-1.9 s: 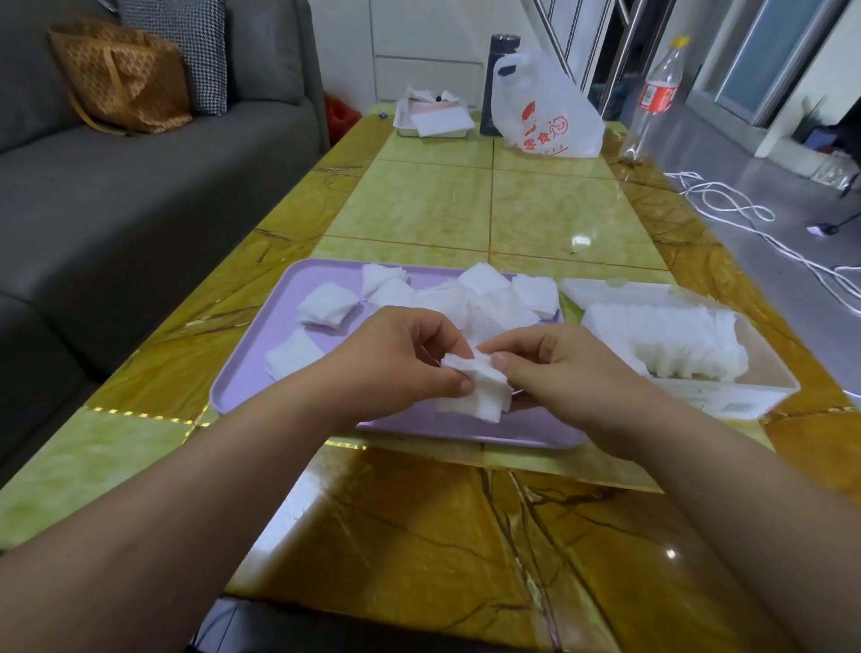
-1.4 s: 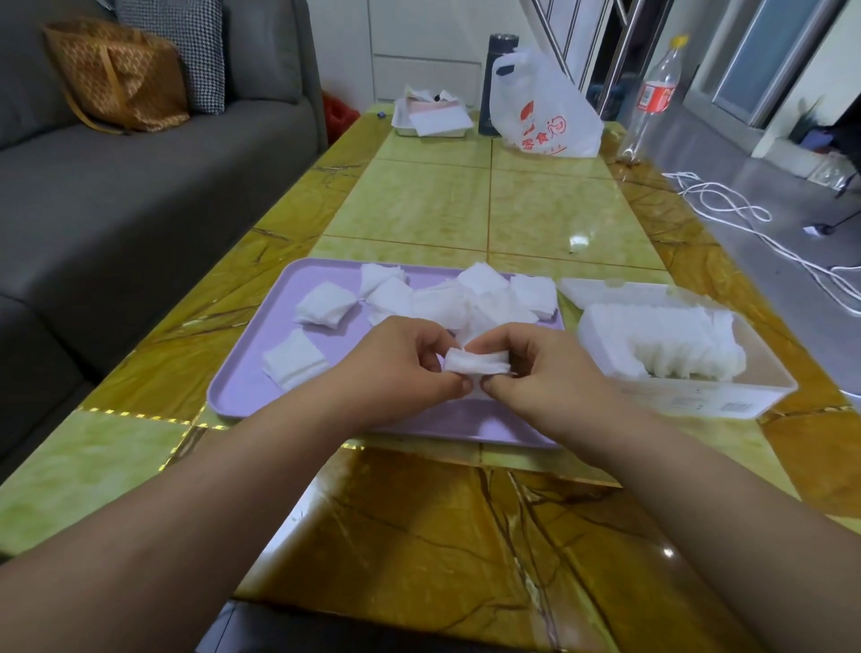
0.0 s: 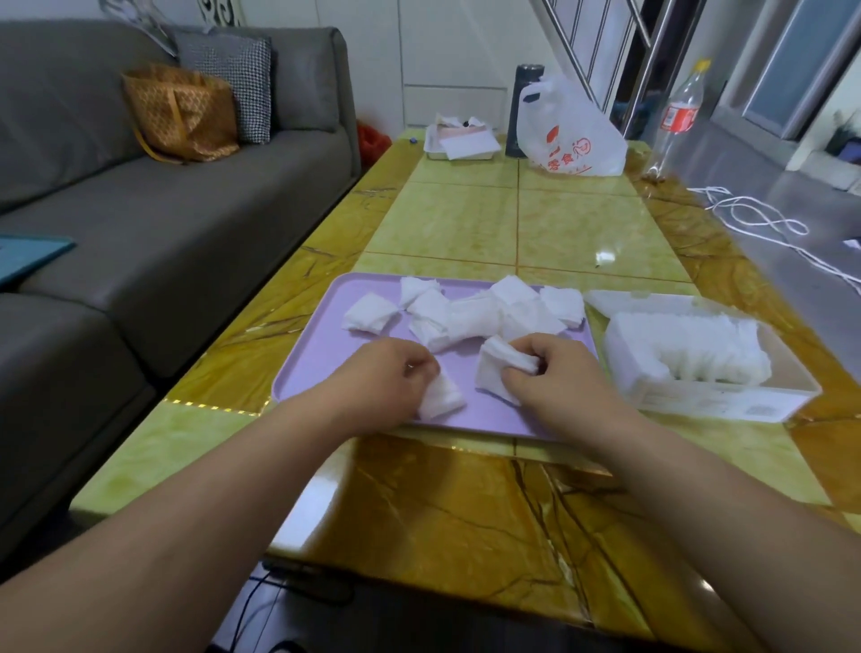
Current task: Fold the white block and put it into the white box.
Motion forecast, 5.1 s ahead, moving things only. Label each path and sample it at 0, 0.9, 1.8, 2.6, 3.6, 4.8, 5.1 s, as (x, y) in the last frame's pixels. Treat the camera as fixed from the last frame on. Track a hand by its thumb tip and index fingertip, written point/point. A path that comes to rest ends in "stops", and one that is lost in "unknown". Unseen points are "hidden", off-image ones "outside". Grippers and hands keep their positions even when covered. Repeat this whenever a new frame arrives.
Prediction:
stack of folded white cotton pads: (503, 366) (541, 363) (525, 355) (541, 355) (516, 375) (483, 364) (483, 364)
folded white cotton pad: (440, 394) (495, 377) (496, 389) (502, 382) (500, 381) hidden hidden
folded white cotton pad: (370, 314) (370, 314) (370, 314) (370, 314) (370, 314) (385, 315) (406, 333)
left hand: (428, 369)/(434, 384) (480, 354)/(469, 351) (503, 351)/(499, 346) (502, 388)/(478, 370) (500, 394)/(494, 372) (393, 346)/(383, 316) (404, 346)/(394, 353)
right hand: (510, 370)/(498, 359) (537, 368)/(535, 365) (541, 351)/(528, 333) (552, 362)/(550, 345) (530, 379)/(513, 357) (481, 369)/(479, 347) (479, 366)/(482, 341)

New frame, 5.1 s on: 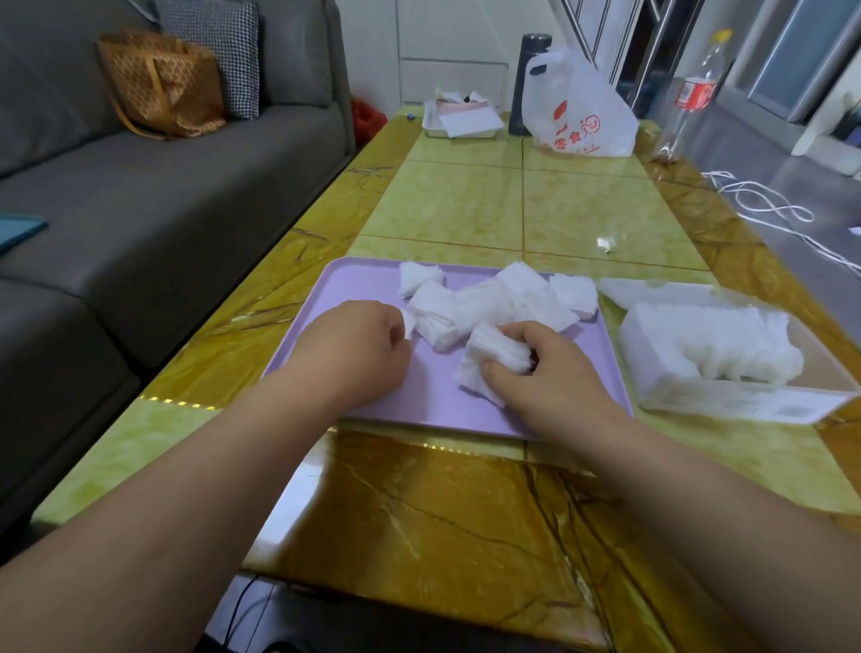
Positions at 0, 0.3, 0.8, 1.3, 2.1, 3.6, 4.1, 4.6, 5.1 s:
stack of folded white cotton pads: (491, 359) (493, 360) (541, 333) (546, 334) (542, 337) (523, 355) (526, 348) (537, 365) (529, 370)
folded white cotton pad: (406, 324) (406, 350) (480, 380) stops
left hand: (404, 339)/(393, 346) (410, 356)/(400, 325) (476, 366)/(458, 357) (461, 359)/(462, 349) (473, 373)/(474, 349) (505, 341)/(504, 334) (516, 339)/(504, 312) (545, 402)/(522, 359) (532, 404)/(524, 381)
right hand: (487, 362)/(491, 334) (490, 358)/(493, 335) (534, 339)/(539, 311) (545, 337)/(549, 313) (541, 341)/(545, 319) (533, 355)/(523, 323) (527, 373)/(527, 320) (535, 380)/(539, 315) (552, 347)/(534, 322)

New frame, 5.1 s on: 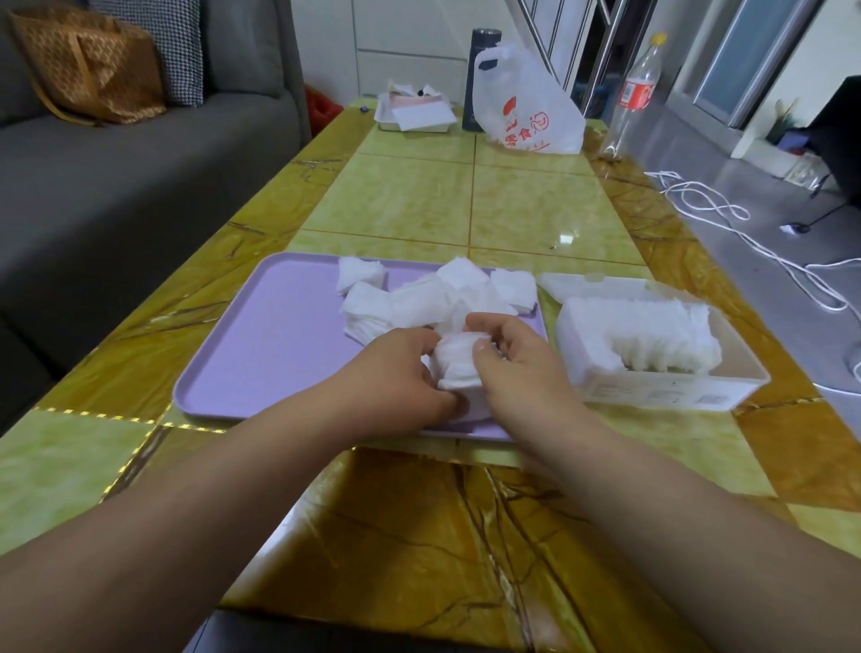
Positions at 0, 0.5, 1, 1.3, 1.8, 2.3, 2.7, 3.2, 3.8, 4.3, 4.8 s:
stack of folded white cotton pads: (461, 366) (468, 370) (467, 352) (477, 320) (618, 303) (683, 325) (642, 342) hidden hidden hidden hidden
folded white cotton pad: hidden hidden hidden hidden hidden hidden hidden hidden hidden (444, 337) (452, 365)
left hand: (464, 401)/(456, 378) (457, 321)/(471, 360) (464, 383)/(465, 352) (485, 346)/(476, 323) (625, 301)/(603, 309) (623, 359)/(624, 355) (618, 359)/(620, 355) (601, 351)/(614, 355) (525, 345)/(552, 337) (403, 359)/(405, 339) (410, 390)/(399, 367)
right hand: (484, 343)/(467, 318) (485, 341)/(457, 326) (482, 304)/(453, 320) (491, 363)/(491, 266) (627, 300)/(605, 313) (668, 327)/(759, 349) (624, 343)/(669, 342) (625, 336)/(660, 376) (571, 294)/(578, 327) (463, 333)/(457, 300) (447, 363)/(455, 339)

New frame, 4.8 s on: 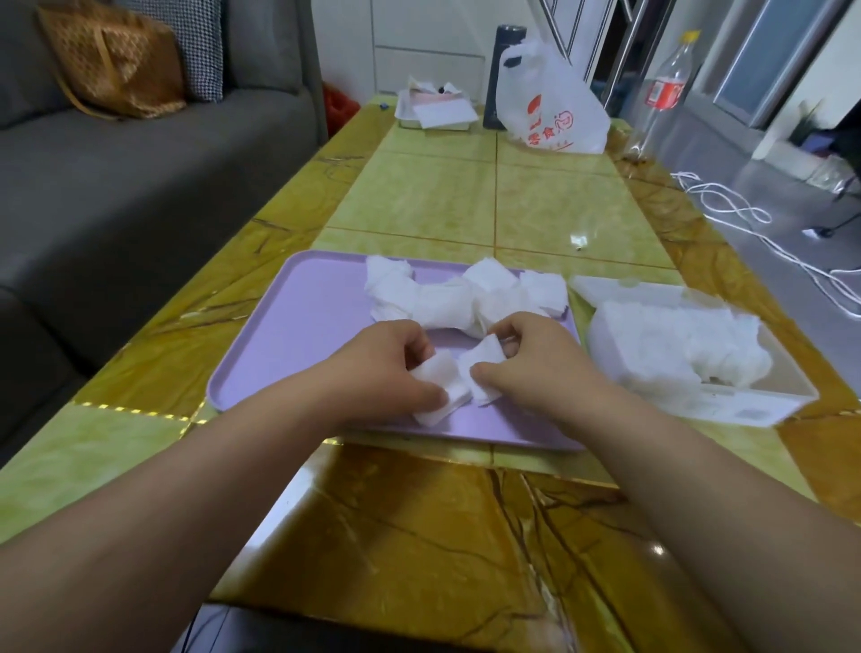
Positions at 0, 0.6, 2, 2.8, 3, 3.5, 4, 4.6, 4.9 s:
folded white cotton pad: (441, 385) (469, 369) (473, 356) (468, 346) (475, 354) (462, 367) (577, 301) (672, 355) hidden
folded white cotton pad: (484, 368) (496, 338) (507, 324) (481, 346) (483, 349) (468, 359) (601, 299) (707, 355) hidden
left hand: (444, 393)/(432, 368) (459, 376)/(458, 349) (458, 364)/(456, 351) (463, 349)/(443, 338) (466, 369)/(458, 349) (465, 365)/(455, 372) (574, 308)/(572, 307) (653, 367)/(658, 348) (650, 367)/(656, 350)
right hand: (480, 366)/(486, 341) (492, 355)/(490, 339) (513, 326)/(508, 320) (483, 339)/(473, 334) (493, 359)/(475, 341) (481, 362)/(462, 324) (608, 304)/(605, 306) (712, 362)/(755, 382) (708, 341)/(748, 369)

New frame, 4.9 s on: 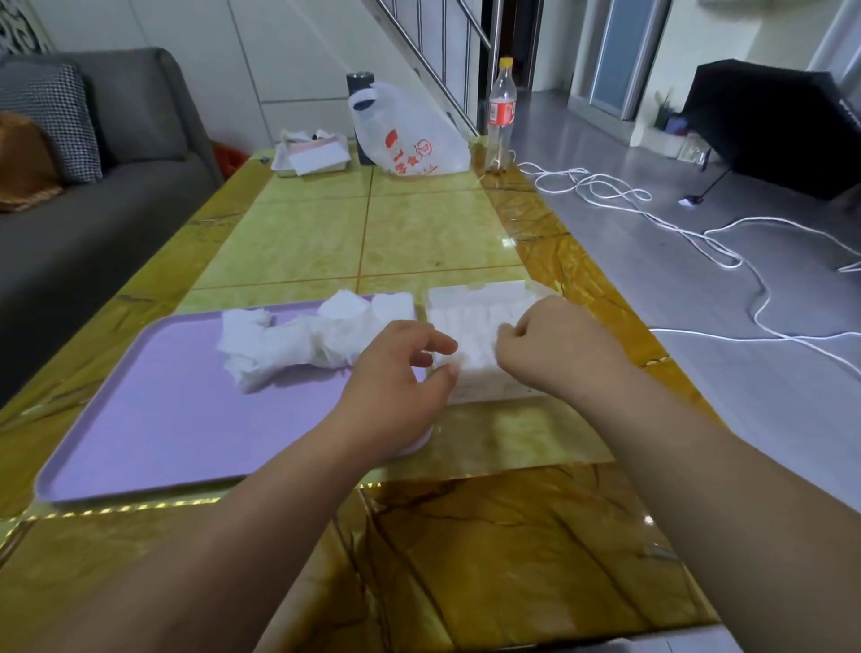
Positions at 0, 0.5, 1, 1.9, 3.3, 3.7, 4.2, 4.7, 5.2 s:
folded white cotton pad: hidden (278, 345) (272, 355) (263, 373) (288, 383) (287, 379) (318, 393) (321, 383) (316, 394)
folded white cotton pad: hidden (350, 338) (350, 338) (357, 398) (367, 371) (361, 349) (352, 362) (341, 373) hidden
left hand: (456, 363)/(458, 347) (454, 373)/(459, 352) (306, 342)/(307, 308) (262, 377)/(274, 366) (291, 386)/(300, 364) (293, 388)/(296, 366) (312, 397)/(314, 371) (323, 395)/(307, 355) (327, 400)/(325, 386)
right hand: (508, 328)/(534, 347) (511, 304)/(540, 340) (348, 353)/(351, 325) (345, 395)/(356, 348) (351, 381)/(370, 353) (350, 366)/(355, 347) (342, 381)/(331, 356) (344, 391)/(321, 370) (332, 358)/(321, 342)

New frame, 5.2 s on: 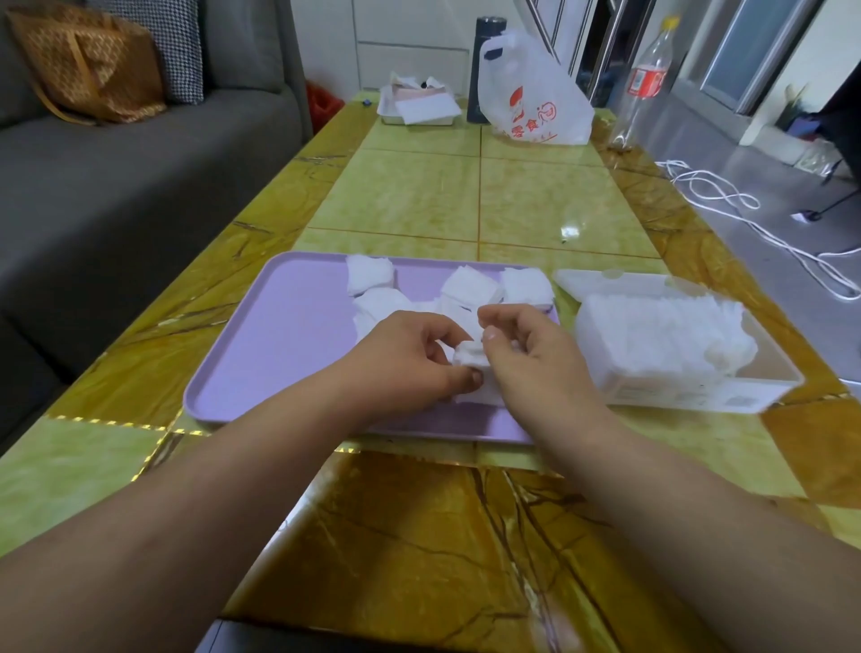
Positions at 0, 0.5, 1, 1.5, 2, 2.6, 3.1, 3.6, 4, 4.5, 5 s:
folded white cotton pad: (474, 364) (483, 377) (484, 356) (579, 270) (551, 297) (521, 327) (509, 333) (495, 352) (490, 361) (487, 359) (512, 326)
folded white cotton pad: hidden hidden hidden (517, 329) (499, 386) (459, 404) (489, 370) (482, 370) (488, 371) (486, 368) (507, 334)
left hand: (478, 372)/(475, 356) (478, 335)/(477, 369) (469, 357)/(472, 346) (487, 363)/(509, 323) (499, 375)/(499, 363) (461, 399)/(472, 378) (479, 368)/(481, 340) (474, 360)/(479, 348) (482, 386)/(478, 348) (482, 374)/(477, 352) (488, 280)/(498, 324)
right hand: (488, 328)/(477, 308) (500, 335)/(486, 310) (501, 346)/(481, 298) (583, 277)/(589, 258) (554, 299)/(556, 277) (528, 324)/(525, 309) (493, 357)/(501, 329) (508, 375)/(481, 346) (505, 381)/(484, 344) (489, 390)/(477, 309) (533, 345)/(524, 281)

